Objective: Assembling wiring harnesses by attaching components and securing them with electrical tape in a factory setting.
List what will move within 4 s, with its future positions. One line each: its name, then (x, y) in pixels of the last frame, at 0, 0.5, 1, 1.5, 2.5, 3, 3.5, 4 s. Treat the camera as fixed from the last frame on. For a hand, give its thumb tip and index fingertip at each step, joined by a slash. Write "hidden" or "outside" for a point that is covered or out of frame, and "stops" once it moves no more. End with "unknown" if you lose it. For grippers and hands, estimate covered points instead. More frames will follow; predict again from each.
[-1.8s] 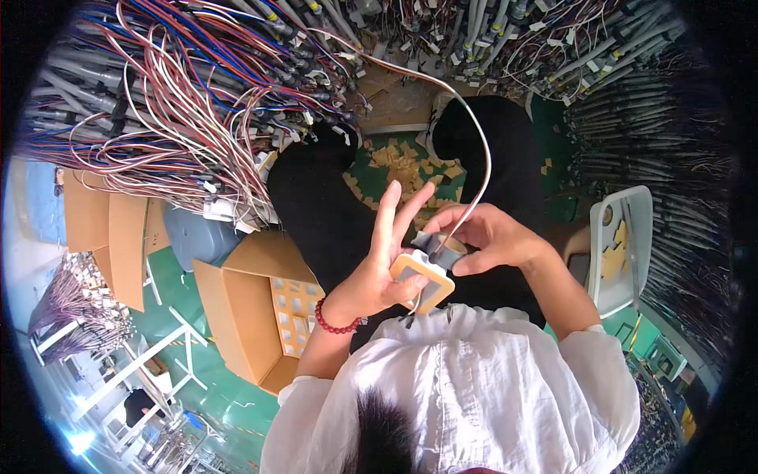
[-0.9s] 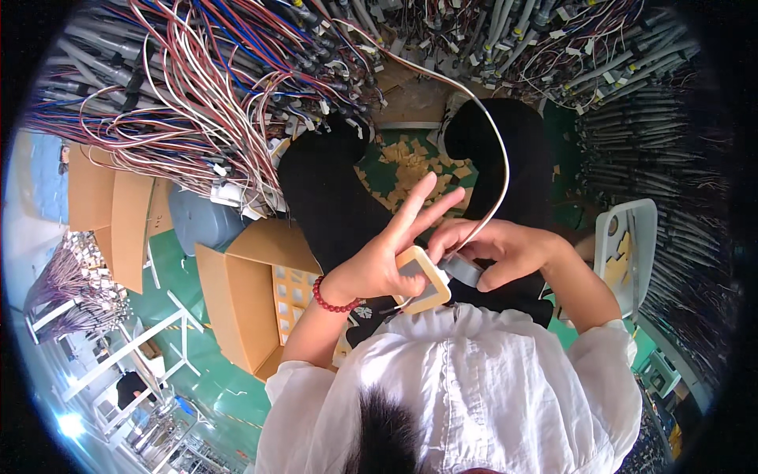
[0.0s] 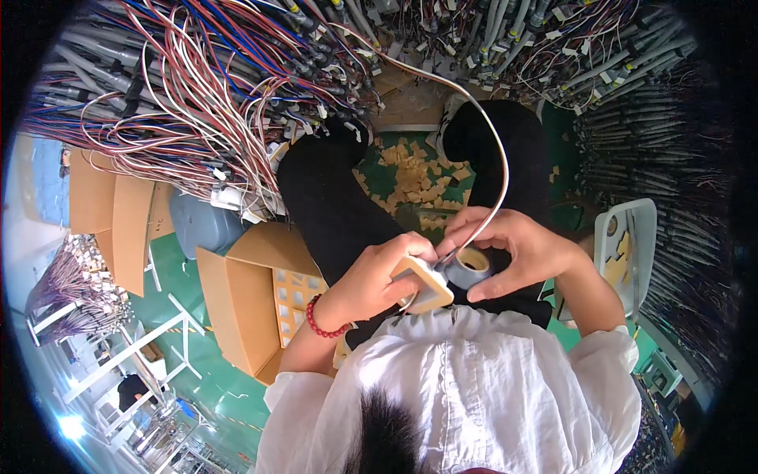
gray tape roll: (470, 265) (471, 273) (447, 231) (429, 211) (454, 259) (426, 215) (451, 261) (419, 233)
white square housing with yellow rim: (424, 283) (420, 268) (423, 240) (415, 260) (406, 251) (403, 249) (401, 274) (407, 283)
red and white wire lead: (500, 145) (510, 146) (491, 121) (501, 116) (490, 123) (486, 127) (481, 136) (453, 136)
left hand: (423, 279)/(429, 255) (403, 257)/(412, 238) (411, 241)/(408, 238) (409, 246)/(395, 236) (393, 241)/(387, 249) (389, 241)/(382, 243) (402, 257)/(399, 243) (410, 270)/(409, 254)
right hand: (475, 301)/(444, 256) (481, 308)/(450, 262) (472, 203)/(452, 239) (470, 244)/(455, 196) (467, 241)/(440, 258) (504, 255)/(494, 256) (449, 290)/(429, 258) (456, 261)/(450, 226)

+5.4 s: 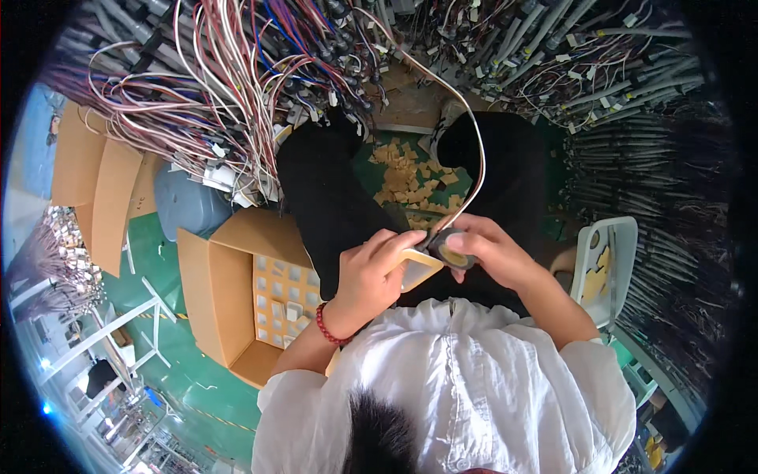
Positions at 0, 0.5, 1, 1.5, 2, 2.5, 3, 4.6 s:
gray tape roll: (455, 249) hidden hidden hidden hidden hidden (528, 207) (528, 207)
white square housing with yellow rim: (417, 268) (455, 253) (428, 186) hidden hidden hidden hidden hidden
red and white wire lead: (476, 128) (441, 87) (502, 50) hidden hidden hidden hidden hidden
red and white wire lead: hidden hidden hidden hidden (297, 63) (318, 127) (378, 166) (421, 111)
left hand: (402, 256)/(418, 237) (448, 253)/(443, 246) (426, 196)/(412, 156) (269, 126)/(262, 125) (298, 87)/(289, 76) (307, 155)/(304, 148) (375, 217)/(378, 211) (273, 256)/(275, 255)
right hand: (448, 246)/(433, 236) (474, 229)/(465, 227) (510, 225)/(505, 227) (485, 228)/(482, 226) (516, 200)/(519, 193) (514, 204)/(518, 197) (442, 204)/(437, 184) (386, 200)/(383, 199)

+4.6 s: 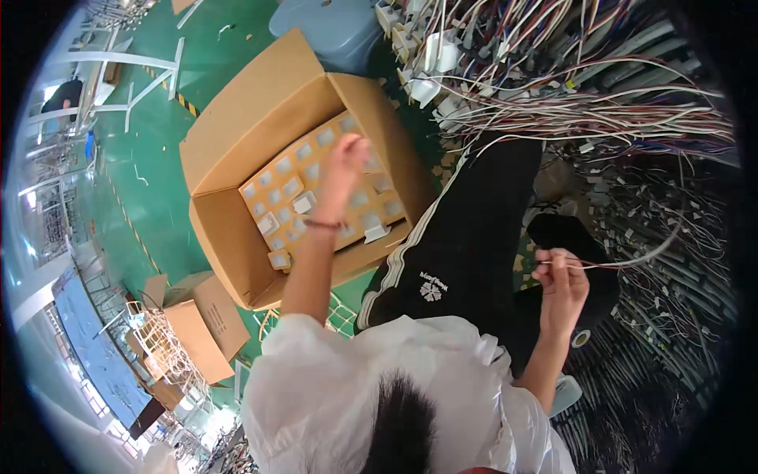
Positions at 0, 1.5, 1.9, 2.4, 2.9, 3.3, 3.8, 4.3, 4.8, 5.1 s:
white square housing with yellow rim: hidden (519, 313) (522, 316) (522, 324) (524, 327) (524, 328) (522, 333) (529, 325) (523, 314) (506, 302)
red and white wire lead: (640, 260) (620, 304) (624, 308) (629, 310) (627, 310) (624, 305) (625, 307) (611, 283) (596, 264) (597, 268)
left hand: (378, 165)/(376, 164) (517, 309)/(538, 301) (519, 308)/(538, 304) (520, 311)/(541, 306) (520, 326)/(542, 314) (524, 338)/(535, 318) (522, 349)/(528, 320) (525, 334)/(547, 296) (527, 305)/(535, 299) (506, 297)/(514, 290)
right hand: (554, 259)/(549, 254) (558, 325)/(562, 318) (548, 329)/(554, 324) (545, 336)/(554, 333) (547, 333)/(559, 331) (544, 338)/(553, 335) (542, 336)/(555, 332) (541, 330)/(545, 322) (533, 306)/(529, 298) (530, 306)/(527, 297)

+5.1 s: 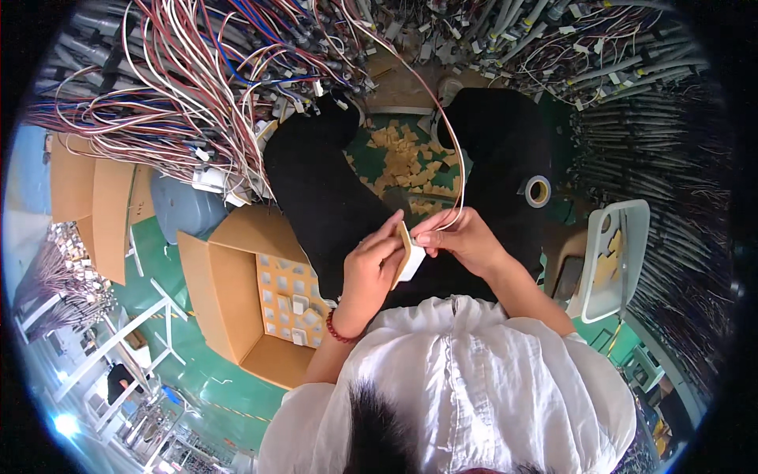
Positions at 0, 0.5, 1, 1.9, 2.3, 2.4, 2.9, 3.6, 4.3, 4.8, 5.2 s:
white square housing with yellow rim: (407, 254) (420, 218) (423, 195) (449, 143) (445, 147) (451, 144) (424, 157) (434, 145) (442, 150) (417, 157) (400, 163)
red and white wire lead: (450, 130) (438, 121) (432, 115) (425, 95) (417, 97) (421, 96) (401, 104) (407, 97) (411, 98) (387, 105) (376, 110)
left hand: (403, 250)/(403, 240) (401, 241)/(403, 230) (397, 231)/(396, 223) (406, 238)/(417, 223) (405, 237)/(418, 227) (406, 239)/(421, 233) (416, 246)/(426, 242) (409, 249)/(402, 237) (352, 224)/(430, 198) (389, 261)/(410, 218) (363, 284)/(381, 237)
right hand: (422, 239)/(415, 233) (431, 233)/(433, 167) (423, 212)/(431, 160) (425, 212)/(447, 196) (422, 220)/(446, 207) (422, 220)/(446, 207) (431, 222)/(420, 215) (434, 218)/(427, 221) (421, 229)/(418, 230) (434, 203)/(438, 185) (398, 230)/(383, 224)

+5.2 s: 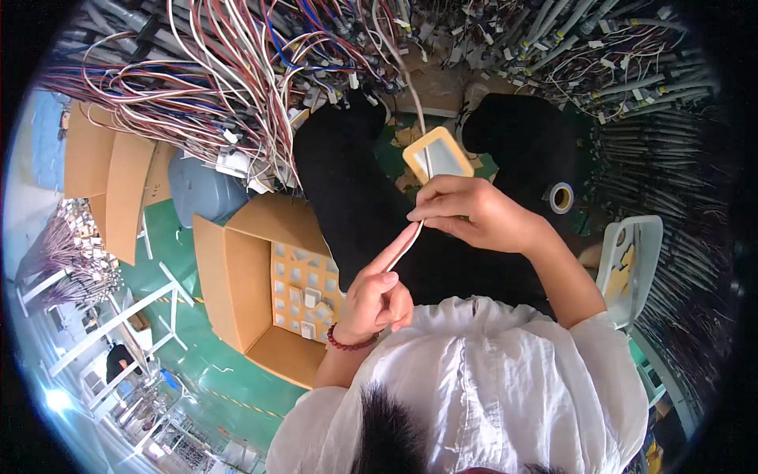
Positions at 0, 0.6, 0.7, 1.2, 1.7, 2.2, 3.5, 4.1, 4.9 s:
white square housing with yellow rim: (437, 159) (450, 168) (452, 173) (490, 180) (473, 156) (472, 156) (448, 146) (434, 143) (440, 144)
red and white wire lead: (417, 104) (438, 113) (440, 114) (478, 118) (459, 95) (449, 90) (426, 91) (418, 88) (418, 92)
gray adhesive foam patch: hidden hidden hidden hidden hidden hidden (452, 213) (470, 196) (448, 197)
left hand: (391, 277)/(411, 231) (415, 250)/(408, 218) (414, 239)/(412, 224) (442, 231)/(436, 228) (446, 213)/(453, 213) (451, 221)/(460, 218) (431, 219)/(438, 215) (431, 217)/(440, 214) (447, 217)/(451, 211)
right hand: (431, 226)/(416, 218) (439, 241)/(444, 233) (439, 246)/(446, 237) (464, 247)/(472, 241) (597, 256)/(606, 253) (600, 242)/(607, 228) (480, 219)/(478, 217) (473, 194)/(470, 193) (465, 189)/(458, 191)

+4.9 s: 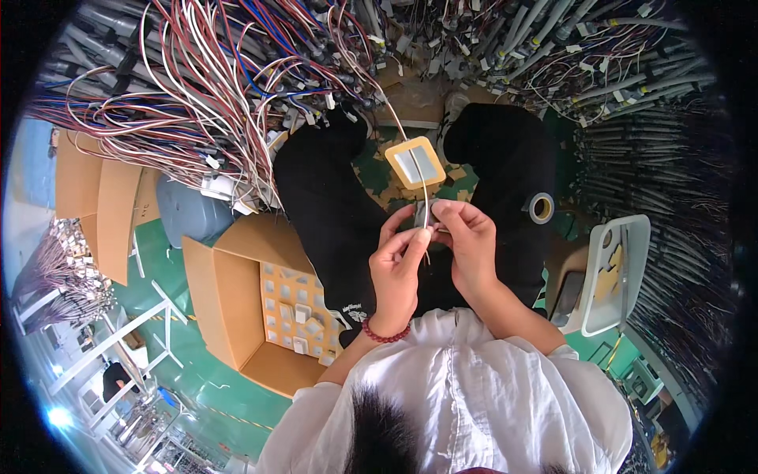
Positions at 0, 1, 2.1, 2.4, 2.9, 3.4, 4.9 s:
white square housing with yellow rim: (416, 162) (439, 157) (411, 169) (444, 191) (423, 259) (432, 282) (428, 256)
red and white wire lead: (392, 111) (418, 103) (384, 115) (415, 132) (428, 146) (459, 153) (427, 137)
gray adhesive foam patch: (425, 214) (425, 219) (442, 235) (451, 203) (420, 236) hidden (422, 224)
left hand: (425, 235)/(429, 228) (421, 234)/(425, 243) (370, 177)/(373, 147) (448, 207)/(436, 172) (419, 258)/(394, 203) (429, 279)/(392, 204) (430, 261)/(408, 199)
right hand: (442, 206)/(435, 208) (458, 220)/(432, 208) (448, 230)/(431, 232) (453, 215)/(456, 210) (459, 238)/(447, 215) (440, 271)/(426, 249) (508, 192)/(473, 175)

